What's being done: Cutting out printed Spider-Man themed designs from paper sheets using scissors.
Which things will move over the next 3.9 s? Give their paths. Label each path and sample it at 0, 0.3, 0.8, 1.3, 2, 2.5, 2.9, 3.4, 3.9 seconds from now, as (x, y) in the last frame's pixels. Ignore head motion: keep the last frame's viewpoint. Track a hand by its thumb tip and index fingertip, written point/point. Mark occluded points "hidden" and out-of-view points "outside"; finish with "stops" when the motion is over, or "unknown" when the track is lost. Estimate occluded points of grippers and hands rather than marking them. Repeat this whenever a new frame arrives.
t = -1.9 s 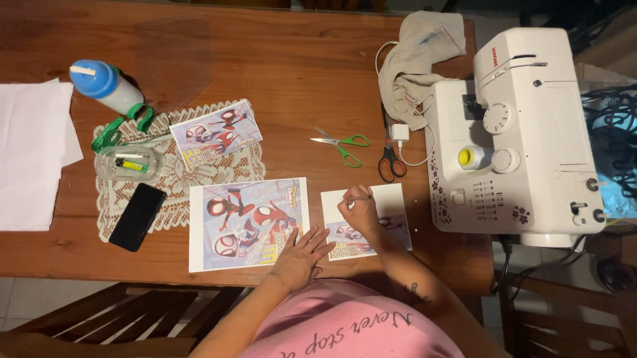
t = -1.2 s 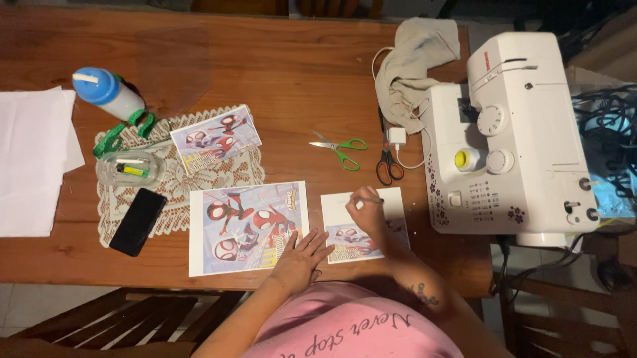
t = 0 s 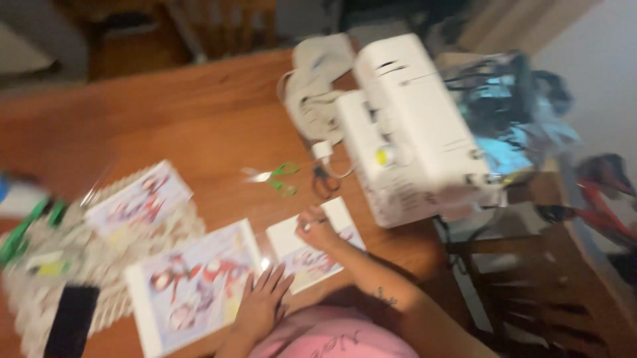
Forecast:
pen: (315, 222) (315, 220) (314, 218) (313, 219) (336, 229) (338, 237) (335, 235) (296, 176) (265, 128)
small Spider-Man print with blank white half: (316, 245) (316, 245) (316, 245) (316, 245) (316, 245) (316, 245) (304, 247) (284, 172) (241, 119)
left hand: (284, 307)/(292, 277) (284, 305)/(292, 274) (284, 305)/(291, 274) (283, 305)/(290, 274) (283, 304)/(290, 273) (285, 304)/(291, 274) (286, 304)/(292, 274) (271, 295)/(261, 267) (265, 297)/(235, 268)
right hand: (299, 225)/(299, 222) (302, 223)/(302, 222) (304, 222)/(304, 221) (304, 222)/(304, 221) (344, 219)/(346, 217) (317, 244)/(339, 229) (318, 233)/(328, 232) (299, 145)/(310, 133) (271, 122)/(272, 112)

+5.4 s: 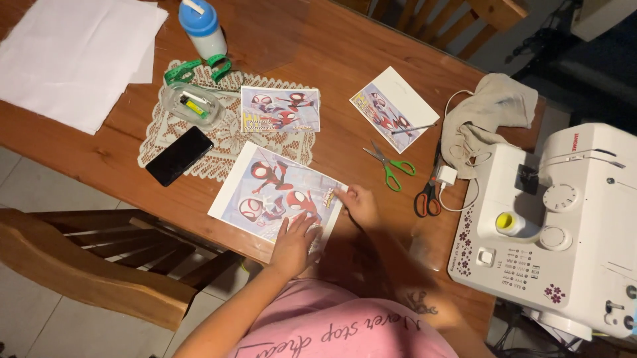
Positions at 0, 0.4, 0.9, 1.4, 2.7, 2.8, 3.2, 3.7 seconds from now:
sheet with one large Spider-Man design: (279, 199) (280, 201) (281, 202) (302, 206) (171, 188) (166, 189) (166, 183) (171, 187)
green-handled scissors: (388, 164) (388, 164) (388, 164) (388, 164) (384, 178) (382, 180) (383, 256) (371, 254)
left hand: (318, 257)/(319, 230) (326, 236)/(320, 226) (320, 234)/(318, 230) (239, 234)/(242, 224) (111, 264)/(112, 283) (111, 267)/(111, 299) (106, 264)/(102, 270) (108, 264)/(96, 259)
right hand: (335, 191)/(342, 196) (323, 227)/(325, 219) (318, 214)/(324, 216) (366, 196)/(360, 190) (383, 192)/(395, 202) (383, 195)/(390, 197) (380, 301)/(386, 288) (359, 289)/(369, 273)

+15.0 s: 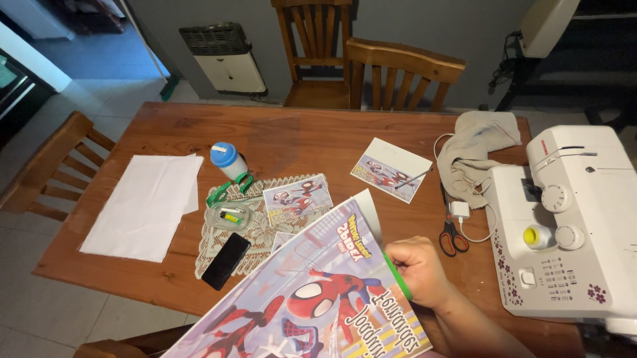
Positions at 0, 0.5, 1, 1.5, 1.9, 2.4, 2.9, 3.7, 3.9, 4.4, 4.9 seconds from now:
sheet with one large Spider-Man design: hidden hidden (299, 297) (317, 286) (330, 289) (304, 264) (181, 251) (156, 253) stops
green-handled scissors: (394, 271) (393, 266) (393, 224) (403, 221) (405, 238) (384, 252) (367, 272) (352, 232) (343, 221) (317, 278) (308, 315)
thin white paper strip: hidden hidden hidden hidden (340, 220) (340, 220) (340, 220) (340, 220) (336, 212) (315, 259) (285, 327)
right hand: (365, 270)/(401, 273) (365, 266)/(400, 269) (387, 242)/(379, 247) (385, 248)/(390, 246) (392, 263)/(393, 262) (362, 269)/(364, 267) (352, 287)/(351, 285) (352, 237)/(360, 230) (342, 229)/(353, 220) (308, 289)/(307, 280) (295, 351)/(298, 317)

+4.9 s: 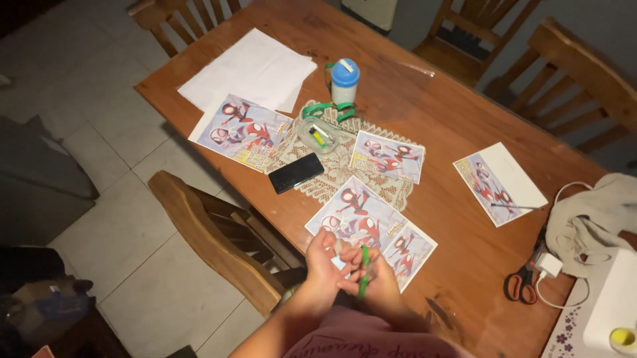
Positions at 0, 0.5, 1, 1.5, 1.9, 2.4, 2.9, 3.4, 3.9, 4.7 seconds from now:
green-handled scissors: (364, 266) (363, 262) (391, 268) (434, 238) (423, 235) (426, 236) (448, 248) (415, 269) stops
left hand: (322, 228)/(327, 248) (326, 237)/(328, 254) (288, 240)/(289, 267) (127, 165)/(127, 169) (355, 282)/(375, 263) (365, 287)/(380, 273) (368, 292)/(380, 267) (398, 277)/(387, 264) (392, 277)/(383, 267) (388, 267)/(383, 275)
right hand: (338, 286)/(353, 261) (340, 272)/(357, 266) (371, 268)/(382, 258) (428, 247)/(444, 239) (422, 246)/(436, 236) (425, 249)/(437, 240) (427, 242)/(441, 248) (395, 263)/(409, 262) (392, 261)/(405, 257) (396, 258)/(415, 257)

